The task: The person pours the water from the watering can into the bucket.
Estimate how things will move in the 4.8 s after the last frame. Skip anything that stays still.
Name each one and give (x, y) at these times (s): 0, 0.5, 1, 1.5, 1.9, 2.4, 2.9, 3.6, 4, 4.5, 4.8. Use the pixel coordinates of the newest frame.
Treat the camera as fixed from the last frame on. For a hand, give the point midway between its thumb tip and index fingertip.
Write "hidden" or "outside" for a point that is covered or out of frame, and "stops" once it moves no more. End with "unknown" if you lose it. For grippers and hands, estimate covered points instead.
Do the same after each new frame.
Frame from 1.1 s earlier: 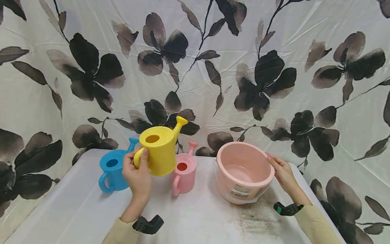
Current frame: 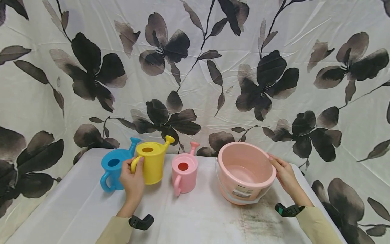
yellow watering can: (151, 163) (153, 165) (153, 168) stops
left hand: (134, 157) (138, 160) (138, 168) (139, 172) (140, 173) (140, 173) (158, 169) (173, 175) stops

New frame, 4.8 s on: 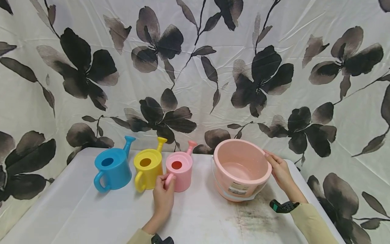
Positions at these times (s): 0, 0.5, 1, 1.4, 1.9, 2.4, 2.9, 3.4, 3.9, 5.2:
pink watering can: (180, 171) (180, 171) (180, 173) (181, 168) (183, 157) (193, 153) (201, 152) (203, 150) stops
left hand: (168, 174) (167, 172) (165, 169) (166, 162) (167, 150) (177, 143) (188, 139) (191, 135) (195, 134) (197, 136)

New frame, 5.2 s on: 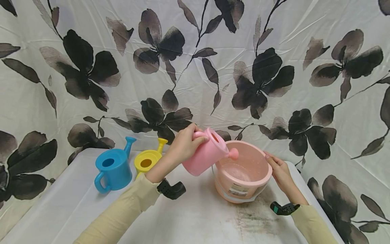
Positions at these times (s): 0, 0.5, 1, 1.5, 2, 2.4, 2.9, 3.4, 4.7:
pink watering can: (205, 152) (205, 152) (207, 150) (209, 150) (210, 151) (211, 151) (212, 152) stops
left hand: (198, 137) (198, 136) (199, 135) (202, 134) (204, 135) (205, 136) (208, 137) (209, 136) (211, 136)

